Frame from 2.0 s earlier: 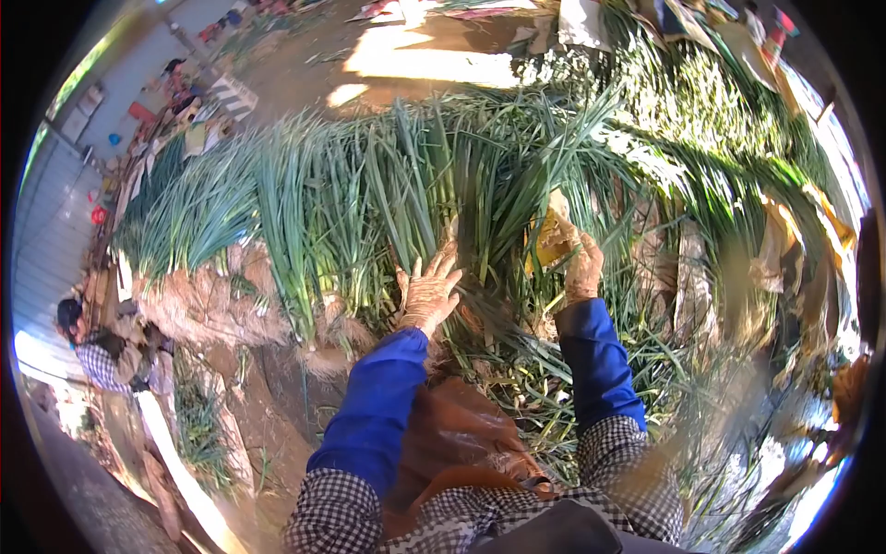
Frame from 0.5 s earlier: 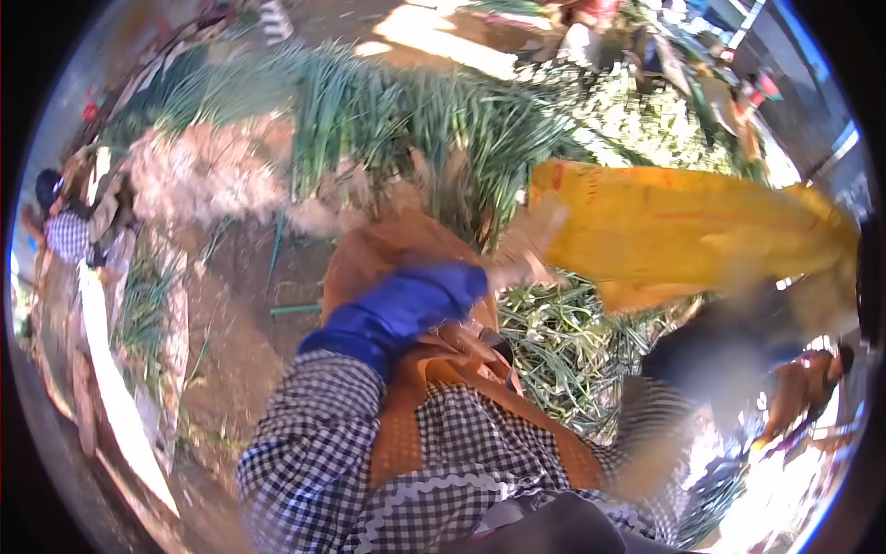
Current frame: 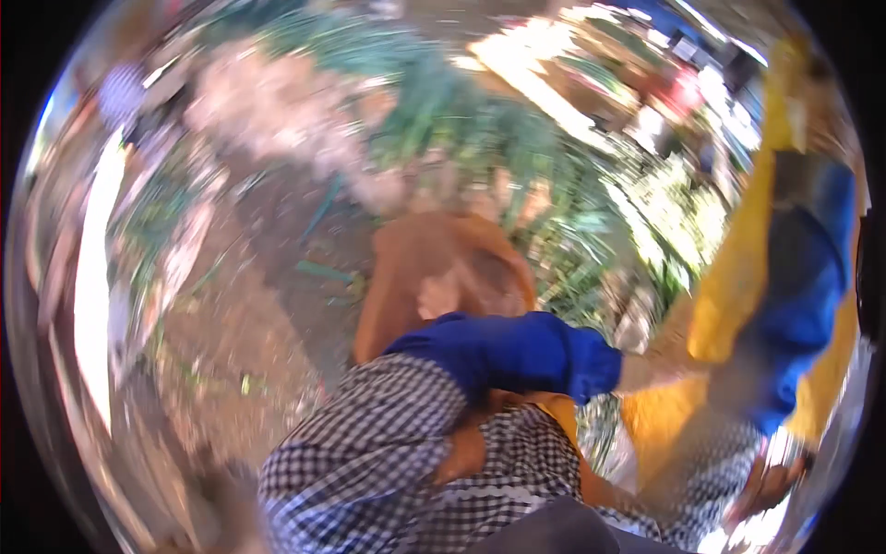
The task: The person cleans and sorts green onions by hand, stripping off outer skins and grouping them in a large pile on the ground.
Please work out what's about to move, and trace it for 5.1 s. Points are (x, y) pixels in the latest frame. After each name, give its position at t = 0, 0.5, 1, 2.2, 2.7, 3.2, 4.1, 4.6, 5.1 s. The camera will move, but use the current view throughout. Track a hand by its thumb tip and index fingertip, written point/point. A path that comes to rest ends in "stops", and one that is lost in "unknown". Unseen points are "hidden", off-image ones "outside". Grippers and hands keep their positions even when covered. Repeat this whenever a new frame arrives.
yellow woven sack: (727, 298) (396, 76) (211, 238) (245, 297) stops
bunch of green onions: hidden hidden hidden (446, 148) (463, 119) (532, 197) (529, 236) (541, 247) (528, 251)
left hand: (698, 382)/(705, 325) (199, 103)/(201, 77) (175, 323)/(177, 307) (374, 170)/(367, 172) (445, 131)/(447, 128) (494, 235)/(481, 222) (504, 283)/(511, 281) (525, 292)/(534, 297) (508, 296)/(516, 301)
right hand: (751, 262)/(744, 251) (516, 115)/(507, 115) (348, 160)/(346, 164) (448, 199)/(445, 196) (469, 141)/(468, 137) (554, 241)/(542, 241) (532, 278)/(533, 285) (553, 287)/(542, 290) (522, 274)/(525, 286)

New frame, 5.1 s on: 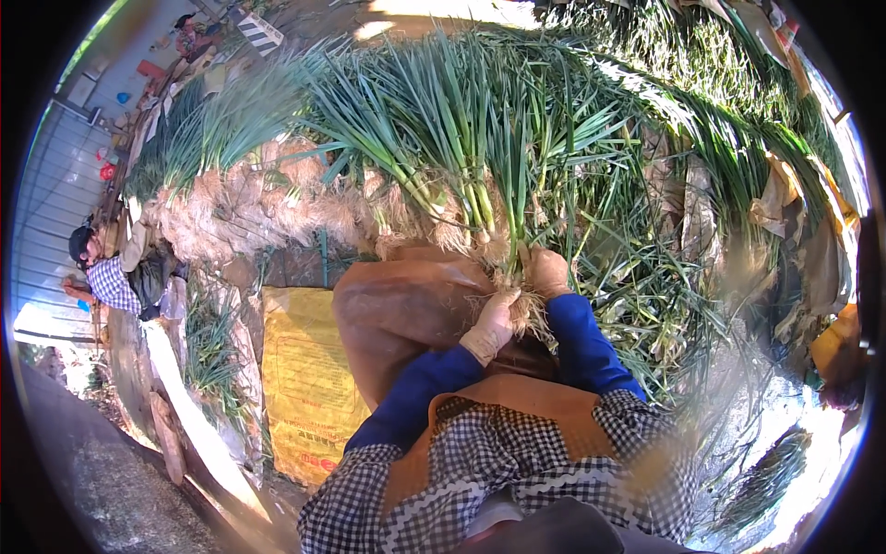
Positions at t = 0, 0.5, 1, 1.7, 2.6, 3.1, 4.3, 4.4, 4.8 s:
bunch of green onions: (516, 215) (523, 213) (500, 215) (404, 173) (497, 219) (487, 216) (481, 216) (489, 213) (482, 217)
left hand: (514, 285)/(527, 283) (523, 275)/(528, 269) (507, 264)/(518, 260) (431, 231)/(433, 221) (533, 281)/(531, 274) (530, 273)/(523, 270) (507, 276)/(510, 272) (506, 266)/(513, 263) (499, 273)/(508, 267)
right hand: (520, 250)/(531, 257) (639, 294)/(649, 285) (555, 242)/(554, 247) (502, 197)/(505, 199) (640, 235)/(635, 245) (506, 235)/(520, 235) (512, 245)/(507, 238) (558, 253)/(553, 260) (543, 251)/(539, 231)

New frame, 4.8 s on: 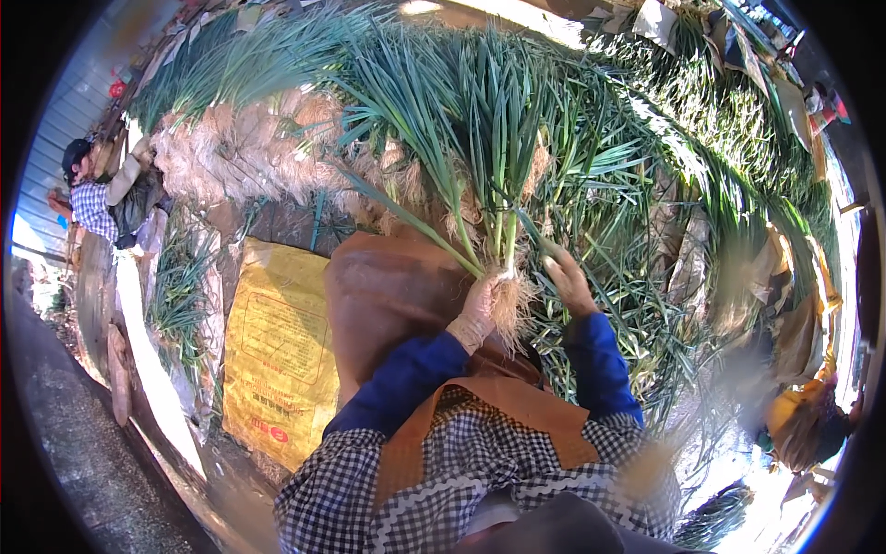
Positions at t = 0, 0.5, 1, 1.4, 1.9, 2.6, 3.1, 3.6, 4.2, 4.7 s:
left hand: (500, 273)/(509, 269) (503, 271)/(508, 266) (501, 274)/(508, 270) (519, 284)/(516, 270) (524, 290)/(522, 278) (517, 272)/(520, 266) (518, 272)/(523, 265) (517, 283)/(514, 272) (515, 273)/(522, 266) (518, 290)/(523, 284)
right hand: (549, 262)/(548, 241) (590, 299)/(592, 304) (657, 236)/(640, 222) (547, 256)/(555, 240) (506, 226)/(502, 226) (640, 293)/(647, 301) (538, 251)/(534, 233) (528, 261)/(538, 267) (539, 257)/(529, 258) (515, 270)/(503, 261)

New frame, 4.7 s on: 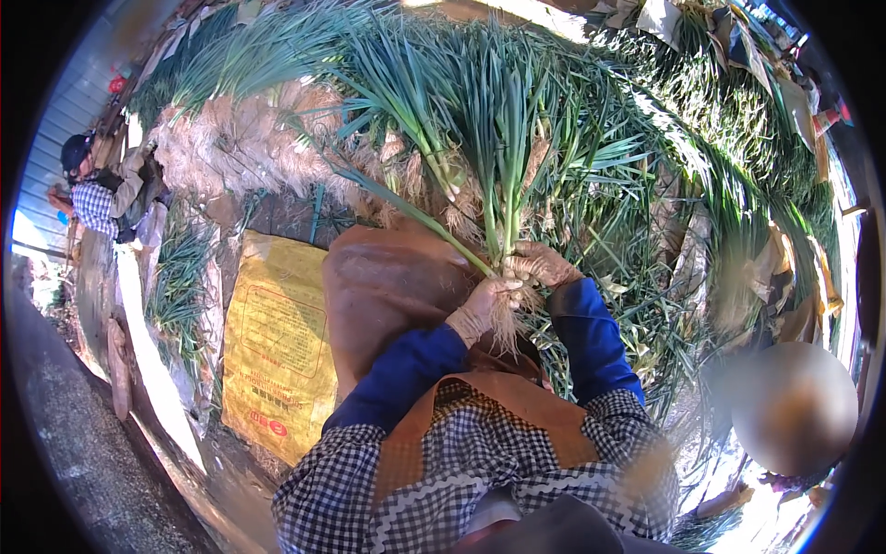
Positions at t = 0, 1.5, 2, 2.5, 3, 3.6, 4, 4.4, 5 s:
bunch of green onions: (498, 211) (498, 213) (492, 215) (498, 213) (496, 205) (496, 215) (502, 213) (488, 207) (386, 98)
left hand: (515, 283)/(521, 277) (504, 283)/(518, 272) (500, 273)/(510, 273) (509, 279)/(512, 263) (518, 275)/(519, 259) (516, 278)/(509, 261) (521, 273)/(527, 265) (492, 270)/(505, 268) (373, 158)/(408, 111)
right hand: (512, 263)/(500, 254) (514, 258)/(507, 262) (557, 328)/(556, 319) (511, 275)/(515, 276) (512, 263)/(528, 257) (526, 261)/(533, 264) (552, 255)/(550, 258) (523, 254)/(528, 249) (505, 193)/(516, 190)

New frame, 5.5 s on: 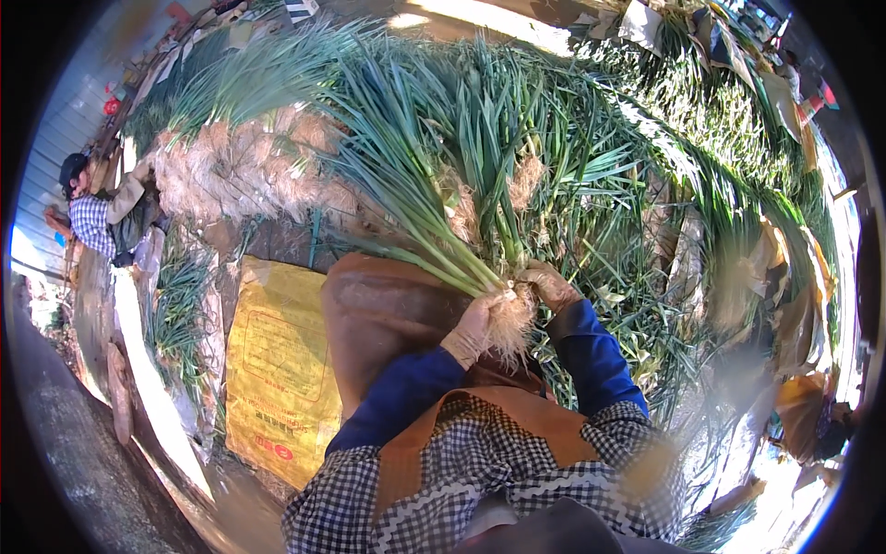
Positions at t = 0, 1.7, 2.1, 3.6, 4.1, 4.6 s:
left hand: (498, 292)/(509, 291) (481, 293)/(499, 289) (497, 288)/(517, 284) (466, 282)/(489, 275) (461, 298)/(486, 297) (475, 293)/(496, 287)
right hand: (523, 277)/(514, 276) (501, 252)/(489, 250) (594, 319)/(595, 315) (541, 267)/(535, 267) (500, 256)/(490, 263) (552, 305)/(548, 299)

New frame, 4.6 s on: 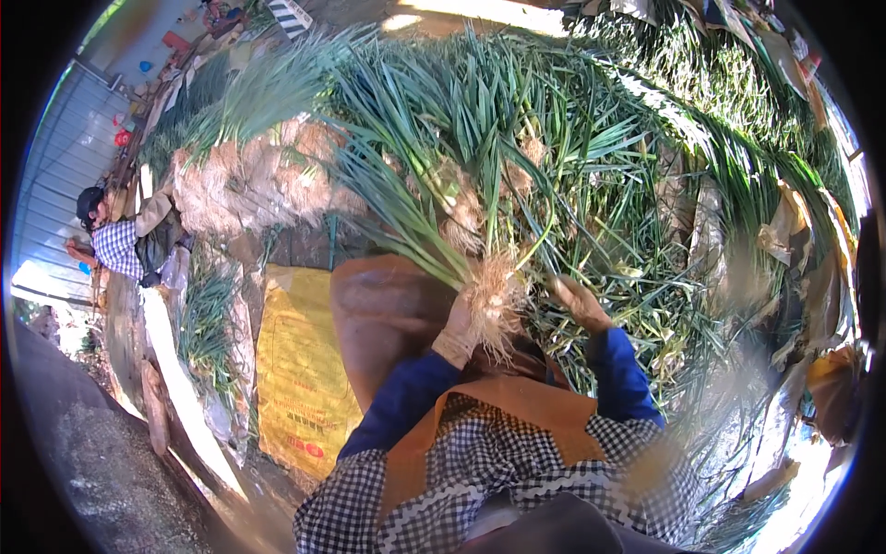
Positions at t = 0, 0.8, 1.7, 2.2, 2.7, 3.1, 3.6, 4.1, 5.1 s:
bunch of green onions: (443, 249) (444, 255) (231, 218) (441, 259) (443, 254) (443, 250) (448, 244) (423, 221) (440, 221)
left hand: (477, 282)/(497, 273) (479, 285)/(497, 276) (212, 272)/(235, 228) (461, 266)/(472, 254) (478, 267)/(496, 260) (469, 264)/(488, 256) (456, 260)/(481, 249) (432, 262)/(444, 244) (430, 259)/(453, 253)
right hand: (557, 286)/(554, 281) (524, 274)/(515, 273) (490, 249)/(507, 244) (505, 230)/(501, 237) (497, 229)/(507, 232) (487, 209)/(503, 187) (535, 234)/(531, 236) (613, 269)/(615, 278) (582, 286)/(590, 285)

